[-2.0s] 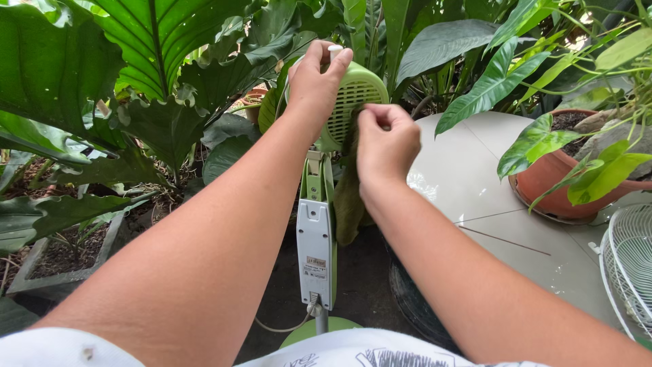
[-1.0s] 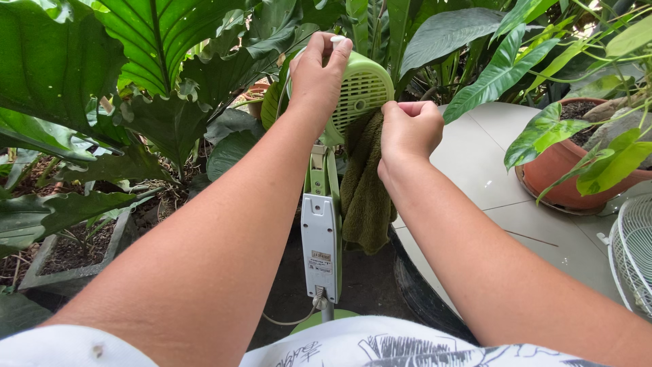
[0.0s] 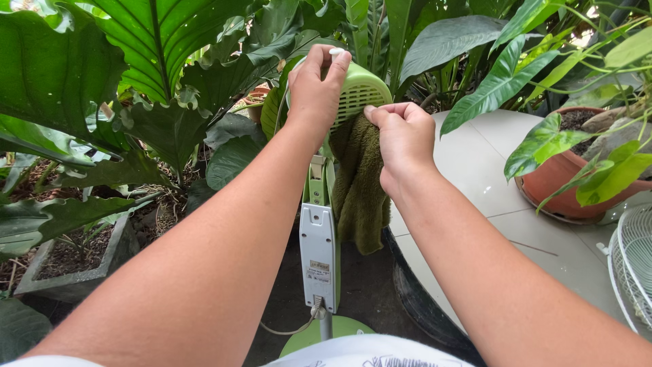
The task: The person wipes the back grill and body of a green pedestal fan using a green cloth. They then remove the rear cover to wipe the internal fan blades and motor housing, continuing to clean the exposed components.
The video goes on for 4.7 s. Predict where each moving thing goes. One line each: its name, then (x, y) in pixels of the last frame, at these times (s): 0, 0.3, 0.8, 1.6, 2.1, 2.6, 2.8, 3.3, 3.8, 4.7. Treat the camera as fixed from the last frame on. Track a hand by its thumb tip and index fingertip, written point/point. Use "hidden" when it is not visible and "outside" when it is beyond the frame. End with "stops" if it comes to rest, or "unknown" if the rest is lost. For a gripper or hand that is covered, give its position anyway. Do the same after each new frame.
olive green cloth: (359, 183) (361, 187) (353, 182) (361, 211) (364, 202) (361, 198) (377, 204) (366, 197) (372, 198) (365, 195)
right hand: (369, 108)/(377, 112) (386, 103)/(391, 106) (369, 89)/(373, 93) (373, 122)/(376, 121) (383, 120)/(389, 125) (380, 116)/(386, 121) (380, 114)/(389, 117) (375, 115)/(380, 113) (378, 114)/(383, 115) (376, 106)/(382, 111)

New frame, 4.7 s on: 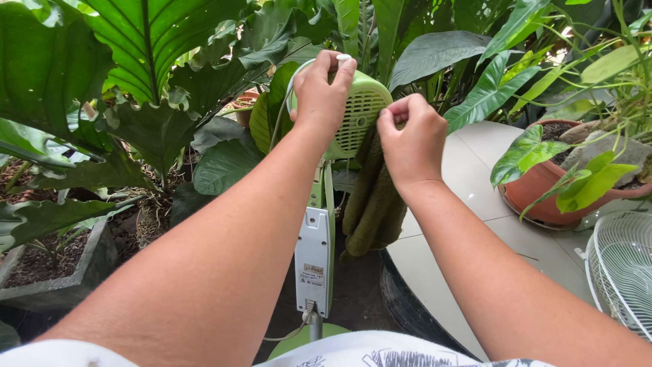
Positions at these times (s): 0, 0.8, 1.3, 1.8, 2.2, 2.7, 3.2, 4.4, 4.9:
olive green cloth: (374, 194) (371, 191) (372, 192) (363, 187) (369, 192) (368, 196) (360, 197) (356, 188) (354, 187)
right hand: (385, 109)/(391, 114) (389, 100)/(395, 106) (382, 102)/(385, 106) (375, 91)/(381, 94) (375, 91)/(381, 95) (389, 118)/(396, 122) (384, 128)/(390, 132) (371, 88)/(374, 96) (376, 92)/(381, 99)

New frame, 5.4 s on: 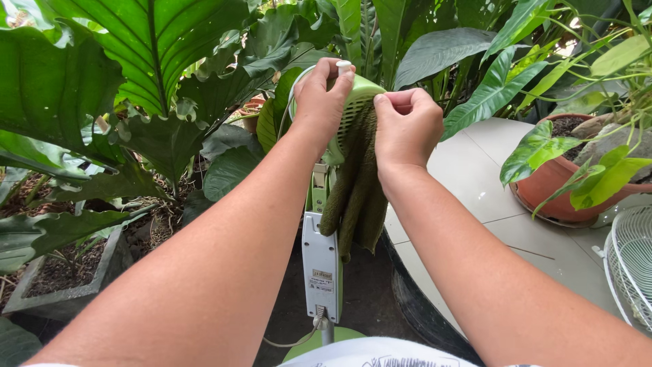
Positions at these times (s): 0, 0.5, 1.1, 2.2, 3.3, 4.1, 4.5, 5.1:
olive green cloth: (357, 187) (350, 189) (353, 186) (361, 192) (364, 201) (365, 205) (359, 200) (357, 205)
right hand: (380, 96)/(384, 103) (373, 98)/(379, 105) (360, 99)/(369, 102) (378, 100)/(384, 104) (376, 106)/(378, 111) (385, 108)/(391, 114) (372, 117)/(380, 124) (369, 135)/(374, 134)

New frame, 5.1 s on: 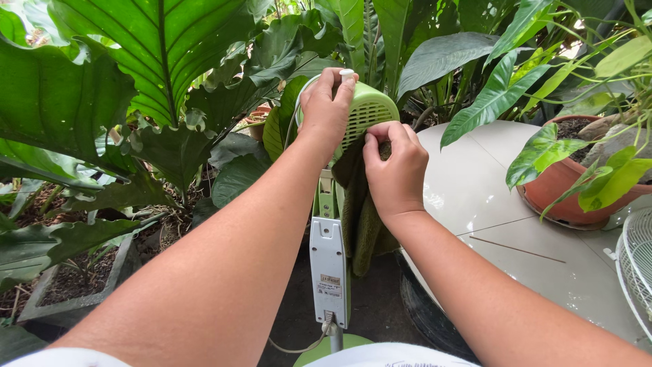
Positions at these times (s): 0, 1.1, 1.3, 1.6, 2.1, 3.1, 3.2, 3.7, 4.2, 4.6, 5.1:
olive green cloth: (361, 206) (347, 215) (350, 212) (343, 204) (347, 201) (404, 194) (397, 192) (356, 198) (368, 209) (378, 218) (345, 239)
right hand: (370, 137)/(375, 136) (367, 135)/(373, 126) (370, 129)/(385, 128) (365, 129)/(374, 135) (363, 133)/(372, 128) (369, 135)/(371, 128) (366, 133)/(374, 126) (377, 123)/(373, 118) (366, 132)/(373, 127) (370, 170)/(374, 162) (345, 150)/(347, 136)

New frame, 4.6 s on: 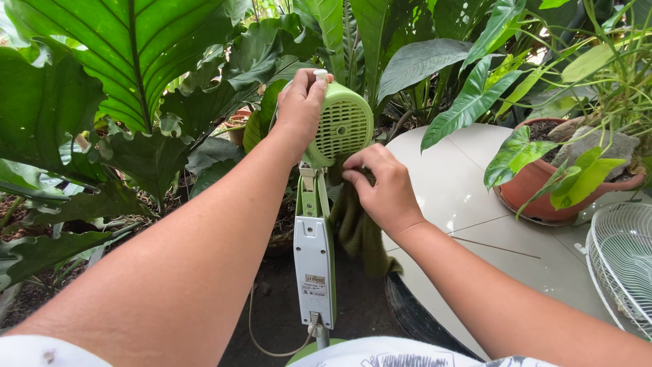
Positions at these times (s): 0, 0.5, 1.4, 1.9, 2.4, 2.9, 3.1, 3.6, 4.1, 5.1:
olive green cloth: (358, 219) (324, 241) (329, 231) (364, 221) (349, 241) (370, 224) (373, 216) (349, 229) (351, 238) (365, 239)
right hand: (349, 173)/(352, 165) (323, 154)/(325, 140) (320, 171)/(332, 171) (370, 152)/(381, 144) (349, 172)/(349, 159) (368, 162)/(367, 152) (369, 154)/(379, 147) (363, 154)/(353, 161) (370, 154)/(372, 158) (355, 153)/(368, 154)

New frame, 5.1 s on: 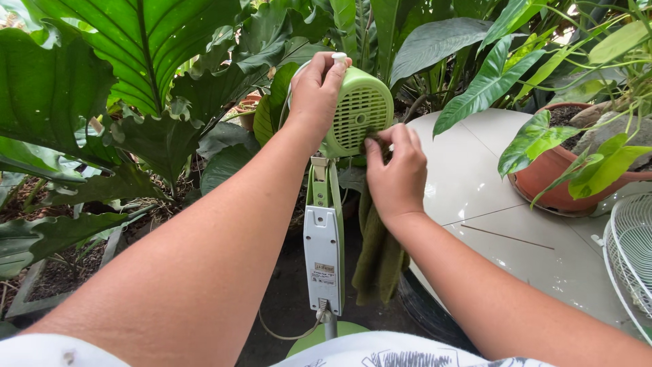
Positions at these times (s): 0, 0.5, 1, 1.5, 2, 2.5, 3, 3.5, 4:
olive green cloth: (378, 229) (362, 221) (379, 209) (367, 224) (385, 210) (372, 222) (380, 211) (377, 217) (373, 211)
right hand: (370, 141)/(383, 142) (370, 147)/(372, 158) (383, 140)/(387, 150) (384, 135)/(385, 150) (382, 138)/(381, 147) (380, 137)/(384, 151) (379, 134)/(389, 144) (380, 137)/(392, 146) (383, 132)/(386, 144)

